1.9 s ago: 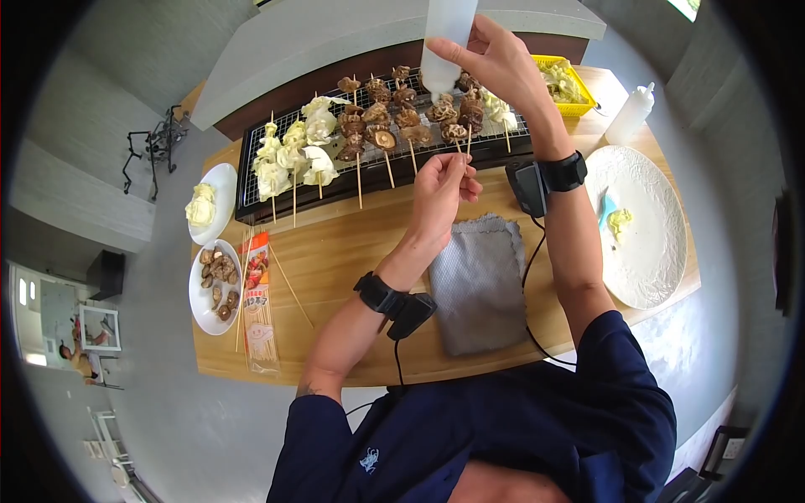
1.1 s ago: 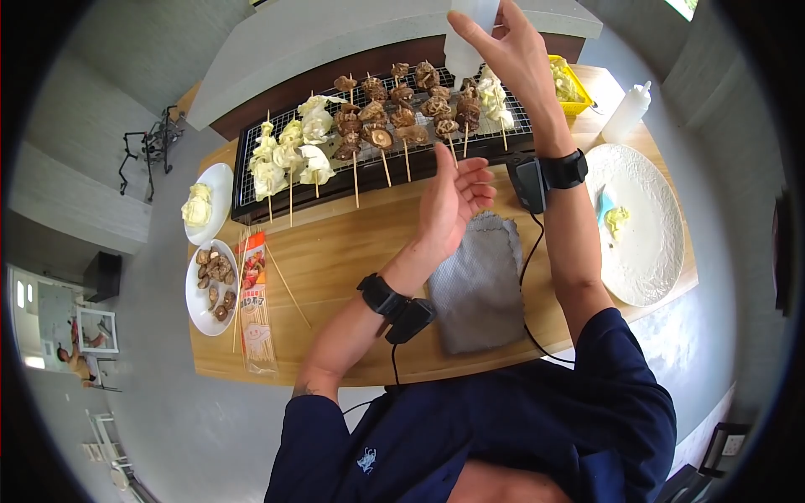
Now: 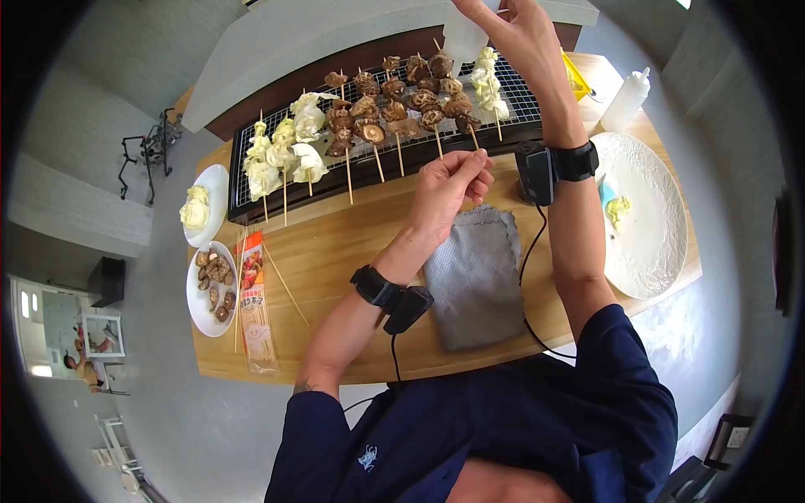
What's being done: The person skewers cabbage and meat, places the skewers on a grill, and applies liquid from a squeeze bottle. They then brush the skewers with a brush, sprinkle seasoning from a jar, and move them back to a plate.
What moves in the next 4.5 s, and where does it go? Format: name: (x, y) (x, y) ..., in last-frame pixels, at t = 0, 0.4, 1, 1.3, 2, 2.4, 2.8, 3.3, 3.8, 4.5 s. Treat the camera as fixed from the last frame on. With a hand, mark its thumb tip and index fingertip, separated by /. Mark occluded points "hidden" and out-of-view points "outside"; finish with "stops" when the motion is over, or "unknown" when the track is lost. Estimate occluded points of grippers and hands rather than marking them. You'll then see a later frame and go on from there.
translucent squeeze bottle: (467, 28) (464, 31) (463, 18) (467, 40) (492, 25) (496, 38) (493, 26) (498, 30) (505, 30) (503, 37)
left hand: (479, 153)/(490, 163) (478, 154)/(483, 167) (471, 149)/(479, 161) (469, 148)/(478, 159) (487, 134)/(510, 137) (492, 121)/(508, 119) (500, 123)/(510, 123) (514, 134)/(513, 137) (512, 140)/(514, 144) (510, 134)/(512, 137)
right hand: outside outside (456, 23)/outside (451, 18)/(477, 5) (484, 0)/outside (481, 23)/(516, 18) (492, 1)/outside (488, 4)/outside (489, 25)/(521, 14) (487, 15)/(522, 12)

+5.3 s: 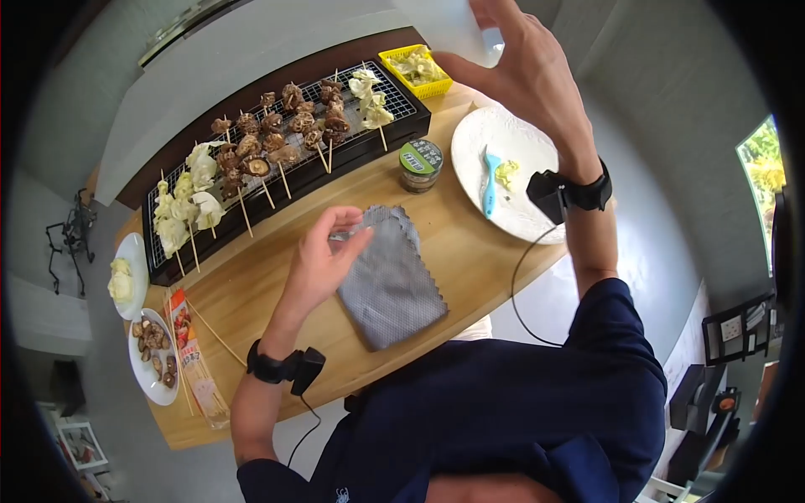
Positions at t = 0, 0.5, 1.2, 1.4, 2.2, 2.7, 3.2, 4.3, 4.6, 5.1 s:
translucent squeeze bottle: (450, 28) (468, 81) (442, 79) (436, 83) stops
translucent squeeze bottle: (481, 69) (481, 69) (481, 69) (481, 69) (481, 69) (481, 69) (481, 69) (407, 34) (385, 46) (377, 12)
left hand: (368, 234)/(357, 215) (345, 270)/(340, 248) (331, 267)/(330, 251) (331, 267)/(332, 251) (331, 267)/(331, 250) (329, 264)/(334, 254) (331, 262)/(332, 252) (378, 139)/(387, 148) (376, 132)/(391, 138) (375, 132)/(390, 134)
right hand: (445, 55)/outside (472, 83)/(457, 76) (452, 94)/(438, 84) (452, 98)/(438, 88) (505, 86)/(494, 96) (509, 88)/(469, 91) (506, 72)/(472, 65) (388, 44)/(394, 29) (365, 61)/(374, 37) (353, 28)/(376, 7)

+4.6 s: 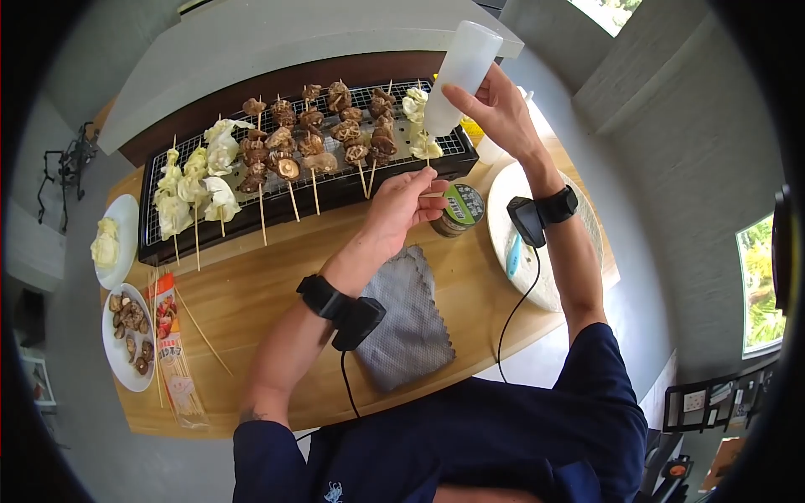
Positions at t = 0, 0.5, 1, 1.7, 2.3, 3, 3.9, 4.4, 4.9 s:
translucent squeeze bottle: (462, 78) (452, 36) (464, 64) (453, 66) (449, 57) (450, 57) (411, 47) (432, 48) (426, 62)
left hand: (428, 168)/(439, 176) (426, 167)/(439, 172) (425, 166)/(440, 168) (420, 166)/(439, 169) (423, 170)/(440, 172) (432, 164)/(437, 186) (385, 168)/(401, 165) (400, 164)/(408, 154) (403, 169)/(408, 165)
right hand: (445, 93)/(456, 65) (434, 47)/(459, 31) (447, 75)/(467, 56) (444, 70)/(456, 57) (433, 69)/(455, 52) (436, 68)/(453, 51) (394, 68)/(423, 41) (412, 66)/(434, 43) (411, 79)/(429, 52)

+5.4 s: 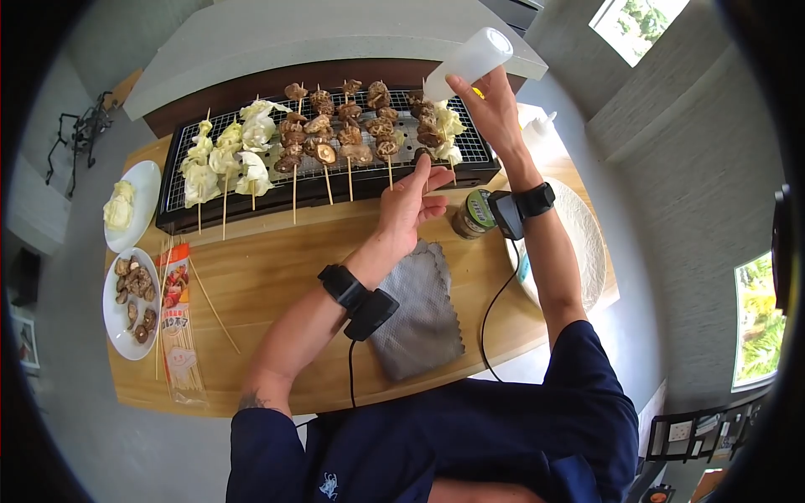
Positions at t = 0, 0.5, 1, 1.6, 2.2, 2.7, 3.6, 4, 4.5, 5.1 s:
translucent squeeze bottle: (467, 64) (484, 69) (435, 54) (437, 49) (442, 47) (448, 58) (448, 49) (442, 53) (417, 63) (435, 55)
left hand: (427, 158)/(444, 171) (431, 163)/(445, 177) (392, 168)/(405, 183) (402, 170)/(409, 171) (399, 171)/(411, 173) (401, 167)/(413, 166) (404, 167)/(416, 171) (389, 173)/(406, 183) (350, 171)/(365, 170) (357, 175)/(366, 164)
right hand: (448, 79)/(471, 58) (468, 75)/(484, 61) (407, 73)/(445, 54) (412, 65)/(445, 52) (417, 67)/(445, 45) (441, 47)/(473, 26) (427, 63)/(461, 34) (426, 58)/(460, 31) (393, 86)/(424, 61) (419, 59)/(445, 33)

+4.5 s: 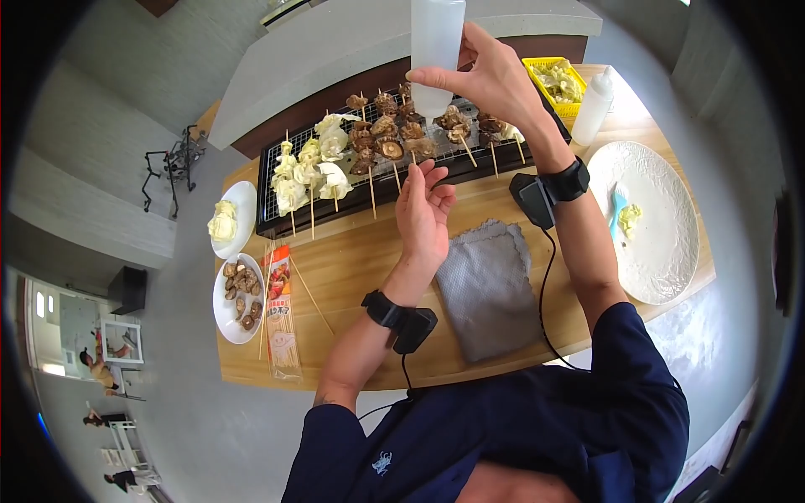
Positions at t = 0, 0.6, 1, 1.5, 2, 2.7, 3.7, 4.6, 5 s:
translucent squeeze bottle: (435, 55) (442, 45) (438, 49) (429, 57) (432, 63) (417, 60) (400, 63) (366, 65) (366, 32)
mushroom skewer: (411, 128) (397, 117) (424, 127) (414, 121) (417, 125) stops
left hand: (411, 166)/(428, 163) (417, 169)/(426, 157) (425, 170)/(440, 159) (436, 167)/(448, 164) (439, 171)/(451, 168) (411, 179)/(443, 186) (400, 167)/(413, 170) (403, 166)/(408, 174) (396, 161)/(401, 171)
right hand: (415, 84)/(447, 50) (421, 55)/(447, 19) (415, 63)/(443, 29) (412, 83)/(427, 49) (411, 78)/(434, 46) (402, 91)/(418, 52) (384, 93)/(403, 56) (349, 83)/(376, 56) (350, 50)/(369, 23)

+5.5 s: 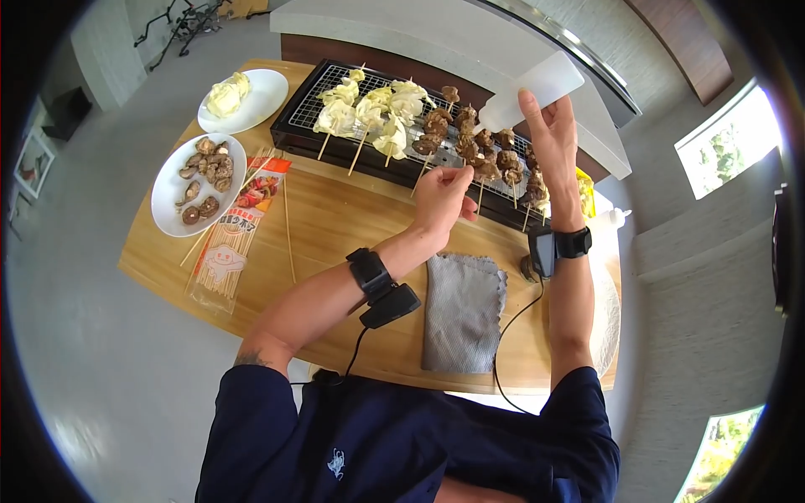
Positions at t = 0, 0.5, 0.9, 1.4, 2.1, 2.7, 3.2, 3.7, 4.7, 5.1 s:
translucent squeeze bottle: (531, 92) (537, 105) (541, 112) (553, 112) (552, 112) (497, 65) (480, 85) (472, 64) (479, 56) (477, 57)
mushroom skewer: (436, 124) (436, 124) (436, 124) (433, 102) (443, 123) (434, 123) stops
left hand: (471, 170)/(467, 179) (447, 173)/(460, 196) (403, 169)/(426, 183) (429, 164)/(438, 167) (423, 170)/(425, 170) (412, 165)/(425, 169) (423, 171)/(432, 174) (384, 151)/(408, 176) (396, 160)/(403, 156) (386, 157)/(393, 159)
right hand: (522, 93)/(533, 86) (530, 110)/(539, 102) (530, 117)/(539, 106) (543, 117)/(551, 106) (540, 119)/(550, 104) (482, 72)/(503, 59) (468, 94)/(488, 78) (456, 76)/(480, 58) (469, 61)/(486, 50) (467, 63)/(482, 51)

